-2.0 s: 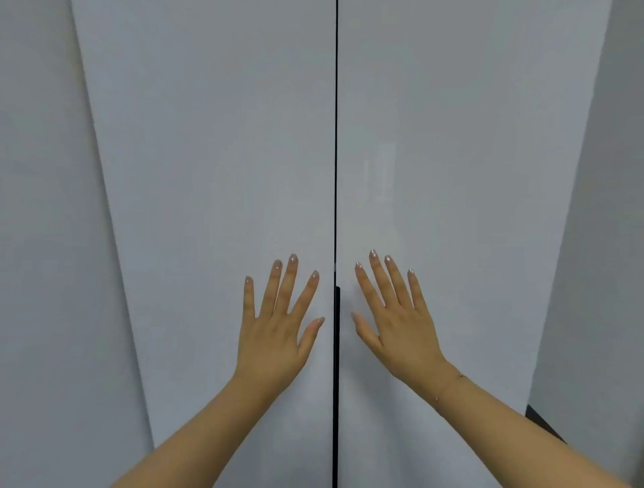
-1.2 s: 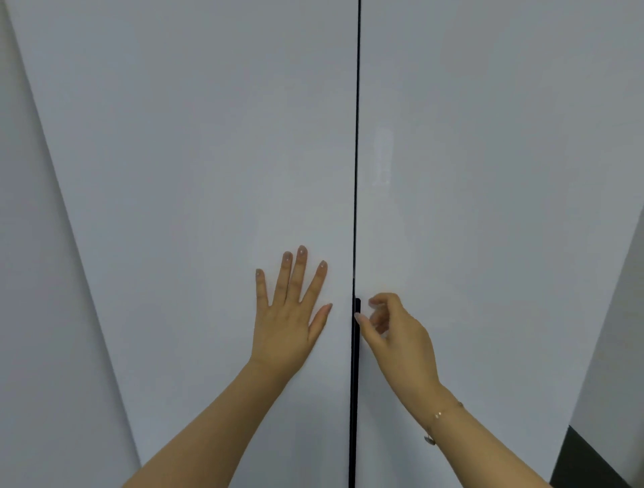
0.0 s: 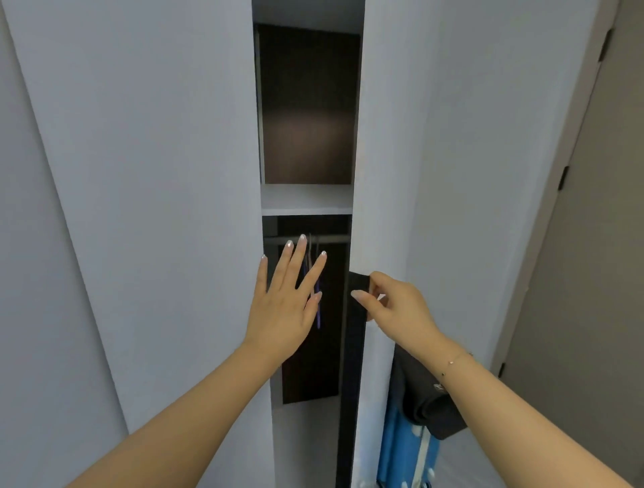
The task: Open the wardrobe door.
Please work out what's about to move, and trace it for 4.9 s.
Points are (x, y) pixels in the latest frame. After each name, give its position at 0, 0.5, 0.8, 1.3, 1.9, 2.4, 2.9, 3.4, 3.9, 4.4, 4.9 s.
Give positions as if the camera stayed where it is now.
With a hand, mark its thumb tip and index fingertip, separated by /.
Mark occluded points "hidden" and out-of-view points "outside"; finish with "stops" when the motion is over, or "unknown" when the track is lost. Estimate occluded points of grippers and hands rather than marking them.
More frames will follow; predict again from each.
white wardrobe door with black handle: (384, 221) (476, 265) (488, 268) (363, 325) (363, 325) (363, 325) (363, 325) (363, 325) (363, 325) (363, 325) hidden
plain white wardrobe door: (166, 231) (166, 231) (166, 231) (166, 231) (166, 231) (166, 231) (156, 187) outside outside hidden hidden
left hand: (317, 293)/(316, 252) (412, 333)/(417, 286) (410, 324)/(416, 278) (289, 261)/(288, 218) (269, 204)/(249, 170) (262, 211)/(264, 180) (247, 235)/(239, 225) (38, 289)/(44, 255) outside (52, 344)/(26, 291) outside/(58, 457)
right hand: (353, 289)/(370, 302) (497, 307)/(504, 318) (527, 318)/(533, 289) (347, 259)/(360, 211) (290, 211)/(294, 185) (289, 212)/(286, 194) (282, 239)/(281, 216) (146, 278)/(147, 232) (91, 297)/(90, 246) (207, 294)/(209, 253) (184, 407)/(166, 354)

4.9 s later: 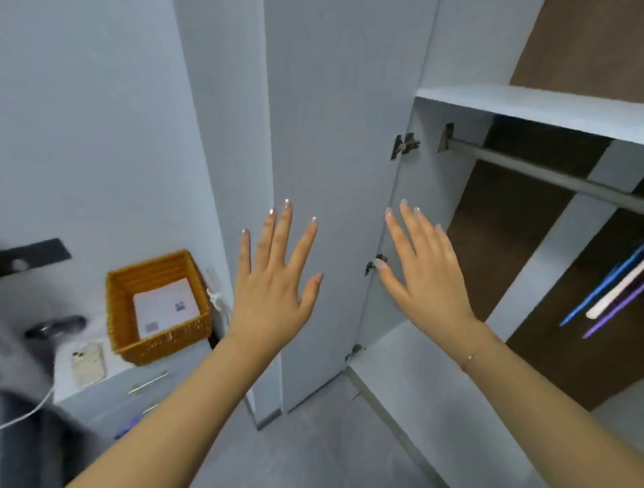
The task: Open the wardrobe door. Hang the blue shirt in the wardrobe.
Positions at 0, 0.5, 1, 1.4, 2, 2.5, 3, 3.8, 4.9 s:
blue button-up shirt: hidden hidden hidden hidden outside hidden hidden hidden (281, 367)
left hand: (317, 272)/(307, 221) outside unknown
right hand: (380, 260)/(393, 213) outside unknown

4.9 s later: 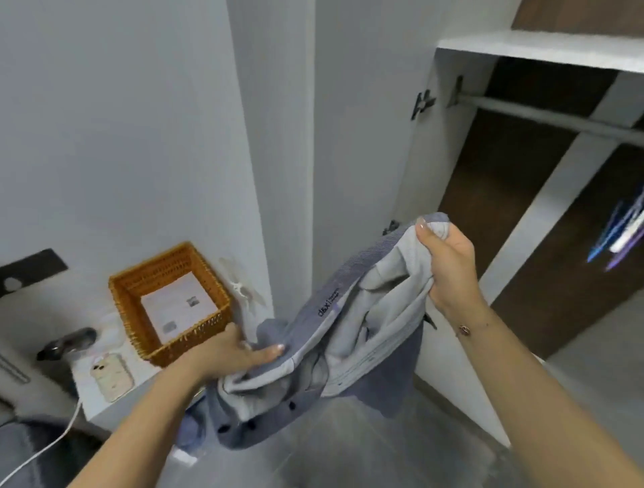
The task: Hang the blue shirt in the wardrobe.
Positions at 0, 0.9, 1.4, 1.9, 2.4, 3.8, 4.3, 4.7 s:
blue button-up shirt: (342, 342) (482, 289) (502, 236) (480, 238) (443, 249) (462, 232) (436, 258) (465, 260)
blue wire hanger: (612, 229) (612, 229) (613, 225) (589, 222) (539, 252) (531, 196) (496, 203) (512, 210)
left hand: (286, 343)/(244, 338) (531, 153)/(526, 165) (555, 150)/(541, 165) (514, 141)/(521, 149) (481, 152)/(492, 156) (517, 154)/(500, 163) (482, 160)/(463, 166) (496, 173)/(476, 179)
right hand: (418, 224)/(416, 230) (617, 226)/(617, 236) (615, 191)/(616, 199) (619, 185)/(605, 184) (583, 219)/(578, 240) (534, 251)/(574, 235) (549, 266)/(550, 265) (630, 226)/(622, 231)

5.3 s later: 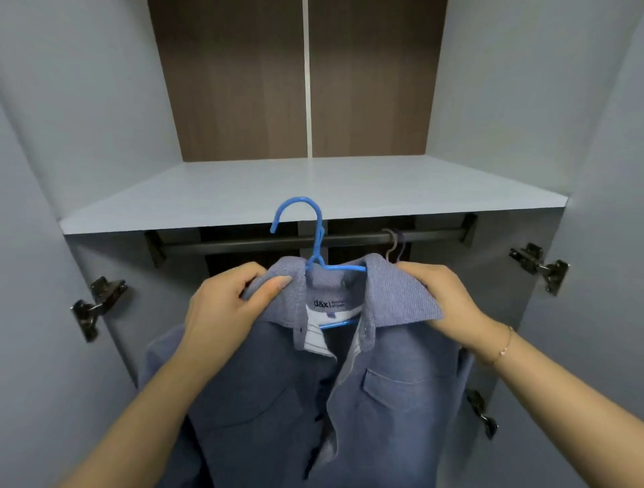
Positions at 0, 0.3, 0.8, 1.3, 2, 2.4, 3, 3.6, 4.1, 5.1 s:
blue button-up shirt: (322, 387) (327, 273) (334, 142) (325, 185) (318, 176) (322, 175) (321, 175) (323, 176) (329, 187) (331, 178)
blue wire hanger: (322, 277) (310, 144) (311, 46) (309, 149) hidden hidden hidden hidden (299, 140) (299, 140)
left hand: (283, 279)/(267, 298) (272, 139)/(257, 166) (292, 49)/(277, 65) (296, 130)/(296, 130) (310, 130)/(300, 140) (320, 137)/(319, 156) (319, 144)/(312, 157) (321, 143)/(316, 148) (336, 170)/(330, 169) (332, 157)/(335, 161)
right hand: (391, 291)/(389, 296) (388, 137)/(395, 152) (360, 41)/(352, 18) (352, 130)/(340, 140) (328, 135)/(329, 143) (324, 133)/(323, 140) (324, 148)/(322, 143) (328, 139)/(330, 145) (334, 163)/(340, 168) (331, 154)/(333, 158)

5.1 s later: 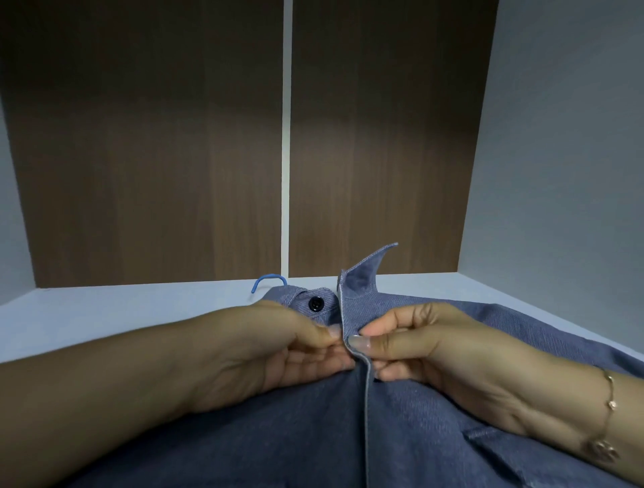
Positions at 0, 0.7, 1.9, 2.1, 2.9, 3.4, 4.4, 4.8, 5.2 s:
blue button-up shirt: (352, 418) (351, 436) outside outside outside outside outside outside outside
left hand: (348, 339)/(358, 351) (350, 345)/(350, 357) (310, 338)/(298, 341) (316, 385)/(314, 392) outside outside outside outside outside
right hand: (357, 361)/(353, 350) (346, 362)/(357, 360) (369, 367)/(418, 413) outside outside outside outside outside outside

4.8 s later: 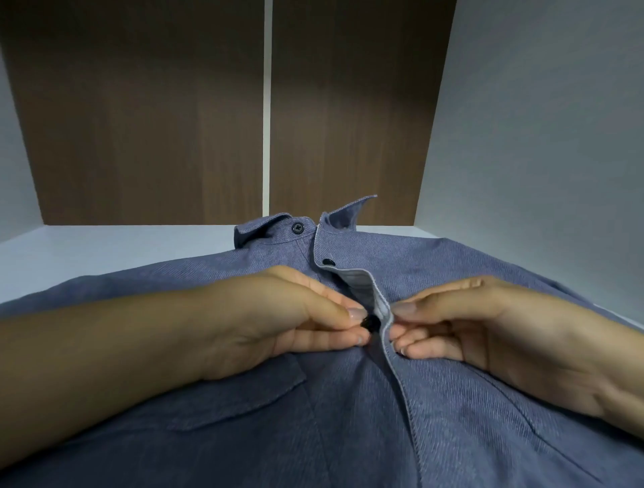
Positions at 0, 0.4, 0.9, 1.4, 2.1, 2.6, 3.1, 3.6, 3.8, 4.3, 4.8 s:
blue button-up shirt: (352, 372) (356, 379) (347, 386) (349, 387) (352, 404) (351, 403) (348, 394) (352, 391) (354, 395) (350, 385) (357, 416)
left hand: (359, 333)/(366, 330) (391, 303)/(386, 327) (357, 351)/(353, 345) (366, 363)/(360, 357) (363, 351)/(372, 352) (367, 343)/(353, 360) (367, 338)/(348, 353) (360, 323)/(377, 351) (377, 339)/(370, 350) (364, 324)/(366, 317) (353, 342)/(360, 327)
right hand: (412, 331)/(383, 333) (362, 369)/(372, 354) (360, 381)/(381, 371) (370, 385)/(382, 373) (366, 375)/(386, 362) (389, 372)/(397, 374) (398, 365)/(385, 358) (370, 375)/(379, 361) (360, 364)/(375, 359) (376, 346)/(394, 355) (372, 357)/(382, 357)

